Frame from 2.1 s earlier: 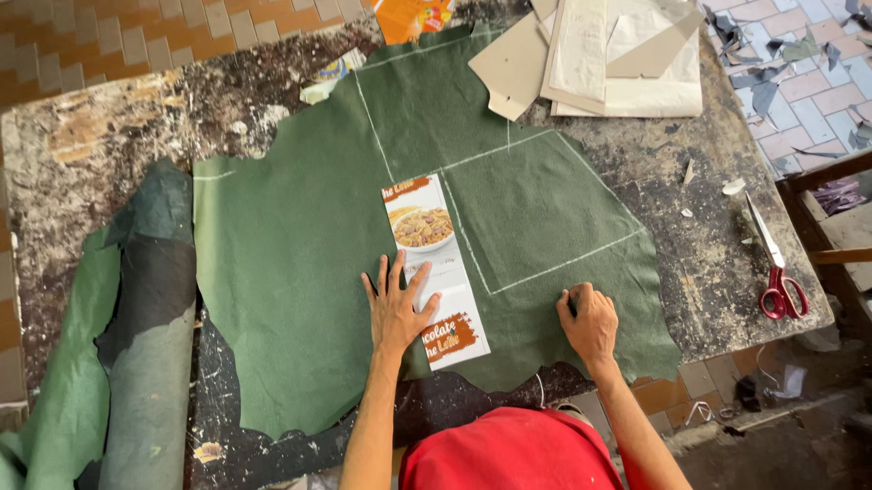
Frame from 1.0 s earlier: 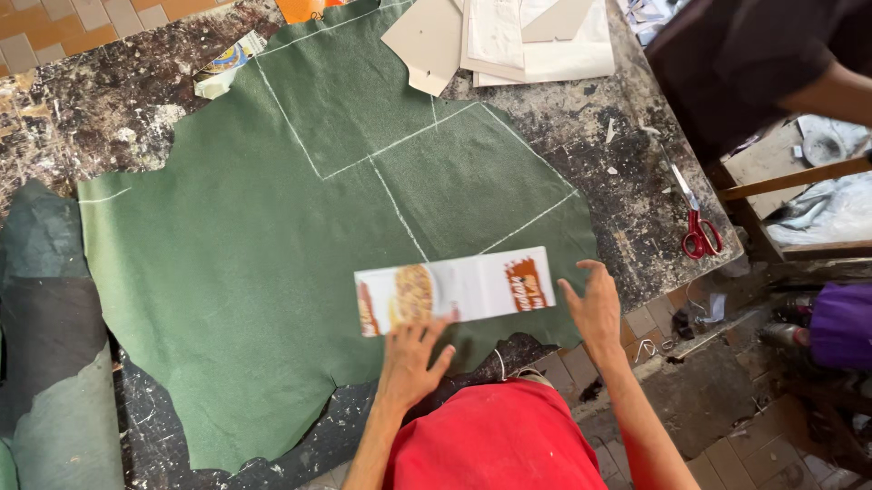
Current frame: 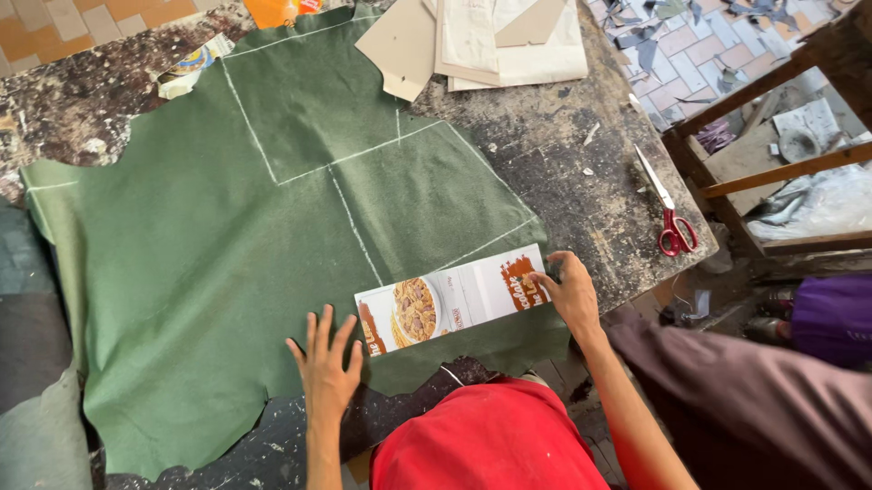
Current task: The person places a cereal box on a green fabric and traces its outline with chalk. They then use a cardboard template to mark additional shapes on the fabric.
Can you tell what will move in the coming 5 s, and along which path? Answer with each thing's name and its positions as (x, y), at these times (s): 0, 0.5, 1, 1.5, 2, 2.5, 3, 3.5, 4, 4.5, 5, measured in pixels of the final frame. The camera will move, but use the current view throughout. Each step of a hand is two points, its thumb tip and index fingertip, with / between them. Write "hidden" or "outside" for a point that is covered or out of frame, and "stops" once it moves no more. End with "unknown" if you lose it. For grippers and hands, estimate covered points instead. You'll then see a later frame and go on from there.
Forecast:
left hand: (359, 344)/(351, 317) (383, 359)/(371, 332) (384, 354)/(370, 331) (384, 352)/(370, 330) (382, 353)/(369, 328) (383, 355)/(372, 332) (383, 355)/(371, 333) (378, 355)/(366, 334) (353, 360)/(366, 333) (382, 365)/(376, 349) (378, 347)/(366, 333)
right hand: (530, 275)/(554, 258) (533, 257)/(547, 251) (533, 256)/(543, 250) (549, 256)/(550, 249) (544, 255)/(549, 249) (546, 255)/(547, 249) (548, 254)/(547, 250) (555, 258)/(544, 253) (554, 258)/(546, 252) (549, 260)/(542, 254) (539, 268)/(538, 259)

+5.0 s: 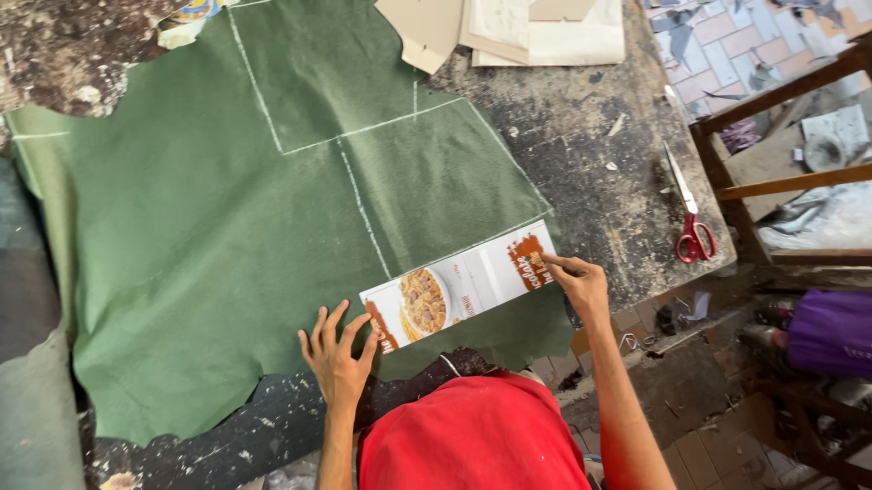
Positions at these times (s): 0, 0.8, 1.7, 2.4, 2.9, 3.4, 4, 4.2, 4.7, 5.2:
white chalk piece: hidden hidden hidden hidden hidden (485, 245) (448, 255) (455, 253) hidden hidden
left hand: (377, 332)/(366, 317) (373, 331)/(357, 313) (370, 332)/(359, 314) (378, 332)/(363, 312) (402, 330)/(431, 286) (400, 313)/(437, 273) stops
right hand: (550, 265)/(549, 255) (551, 257)/(554, 249) (552, 259)/(552, 252) (552, 258)/(554, 252) (547, 259)/(553, 248) (483, 248)/(479, 241) (453, 261)/(447, 253) (464, 263)/(454, 254) (536, 230)/(527, 222) (532, 232)/(525, 225)

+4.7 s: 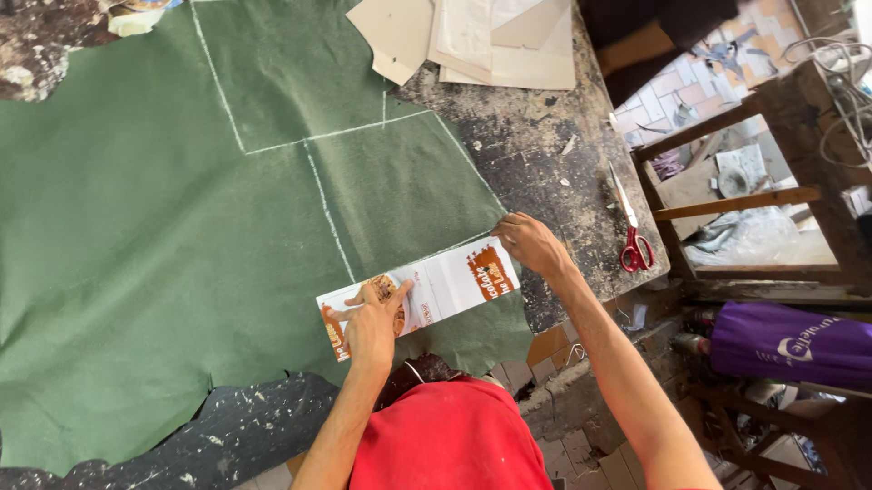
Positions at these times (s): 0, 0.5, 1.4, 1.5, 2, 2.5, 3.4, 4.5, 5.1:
white chalk piece: hidden hidden (515, 224) (512, 226) (511, 241) (524, 291) hidden hidden (508, 283)
left hand: (366, 316)/(404, 276) (366, 315)/(403, 278) (361, 316)/(402, 279) (360, 314)/(402, 278) (358, 314)/(402, 279) (362, 317)/(401, 280) (375, 319)/(408, 278) (375, 330)/(408, 277) (381, 333)/(407, 276)
right hand: (499, 238)/(491, 231) (495, 240)/(488, 234) (513, 226)/(508, 219) (511, 229)/(508, 221) (508, 242)/(506, 232) (530, 294)/(529, 284) (374, 364)/(372, 356) (433, 339)/(427, 331) (513, 295)/(507, 277)

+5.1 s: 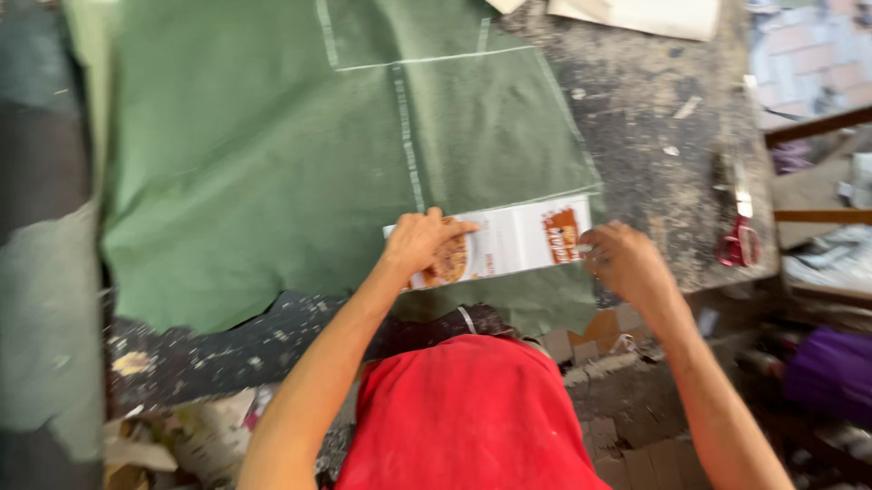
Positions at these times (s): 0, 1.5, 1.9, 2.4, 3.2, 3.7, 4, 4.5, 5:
cereal box cardboard strip: (488, 244) (337, 324) (427, 312) (444, 305) (439, 316) (430, 318) (434, 310) (424, 305) (399, 293)
white chalk piece: (583, 248) (494, 214) hidden hidden hidden (374, 221) (378, 232) (472, 202) (556, 268)
left hand: (439, 274)/(475, 222) (435, 273)/(465, 225) (475, 258)/(466, 225) (471, 269)/(457, 251) (469, 267)/(471, 230) (452, 268)/(467, 224) (451, 268)/(464, 223) (445, 264)/(470, 226) (429, 304)/(428, 266)
right hand: (586, 261)/(583, 241) (499, 226)/(499, 211) (397, 301)/(394, 296) (400, 285)/(390, 286) (385, 269)/(374, 274) (368, 222)/(360, 221) (373, 237)/(366, 231) (480, 207)/(476, 196) (560, 274)/(562, 266)

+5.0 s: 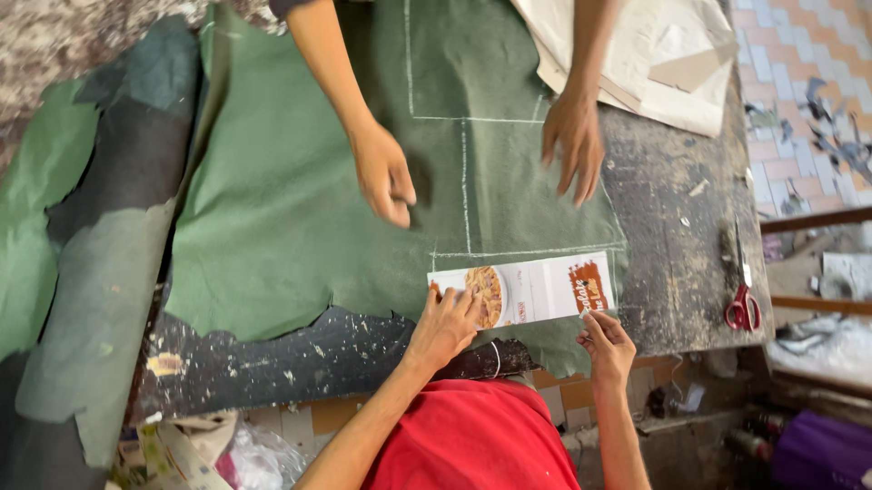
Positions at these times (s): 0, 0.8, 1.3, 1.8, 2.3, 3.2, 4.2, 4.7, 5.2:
cereal box cardboard strip: (520, 291) (340, 285) stops
white chalk piece: (586, 313) (642, 310) (649, 313) hidden hidden hidden hidden hidden hidden
left hand: (470, 334)/(473, 297) (393, 296)/(391, 275) (311, 343)/(291, 321) (263, 359)/(234, 344) (243, 353)/(232, 341) (242, 347)/(229, 337) (247, 346)/(240, 339) (247, 341)/(236, 334) (250, 342)/(235, 332)
right hand: (591, 319)/(592, 312) (650, 318)/(653, 311) (661, 300)/(655, 296) (625, 298)/(639, 303) (637, 304)/(638, 310) (638, 303)/(642, 310) (625, 298)/(630, 311) (602, 319)/(621, 332) (604, 322)/(634, 325)

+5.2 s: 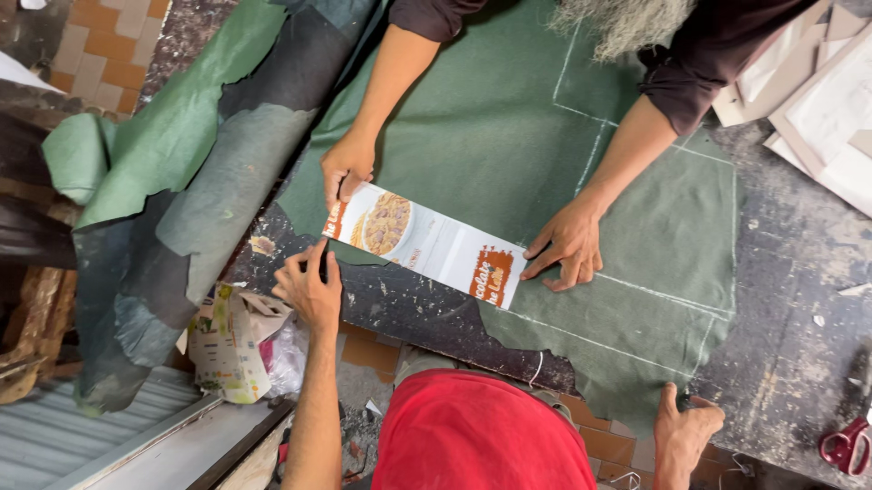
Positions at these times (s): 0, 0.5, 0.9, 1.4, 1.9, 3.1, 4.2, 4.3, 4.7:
cereal box cardboard strip: (424, 244) (424, 244) (424, 244) (424, 244) (424, 244) (424, 244) (400, 86) stops
green leather sheet: (507, 171) (507, 171) (527, 185) (578, 232) (568, 226) stops
white chalk piece: hidden hidden hidden hidden (641, 323) hidden (853, 263) stops
large beige cardboard template: (837, 143) (837, 143) (837, 143) (837, 143) (837, 143) (837, 143) outside outside outside
left hand: (332, 255)/(324, 242) (332, 256)/(327, 246) (351, 275)/(347, 270) (413, 332)/(412, 321) (507, 237)/(506, 203) (498, 242)/(496, 216) (397, 157)/(384, 138) (394, 160)/(380, 142) (400, 150)/(385, 137)
right hand: (667, 384)/(700, 402) (669, 386)/(688, 395) (709, 402)/(728, 409) (797, 430)/(820, 450) (613, 329)/(621, 323) (630, 288)/(611, 277) outside outside outside

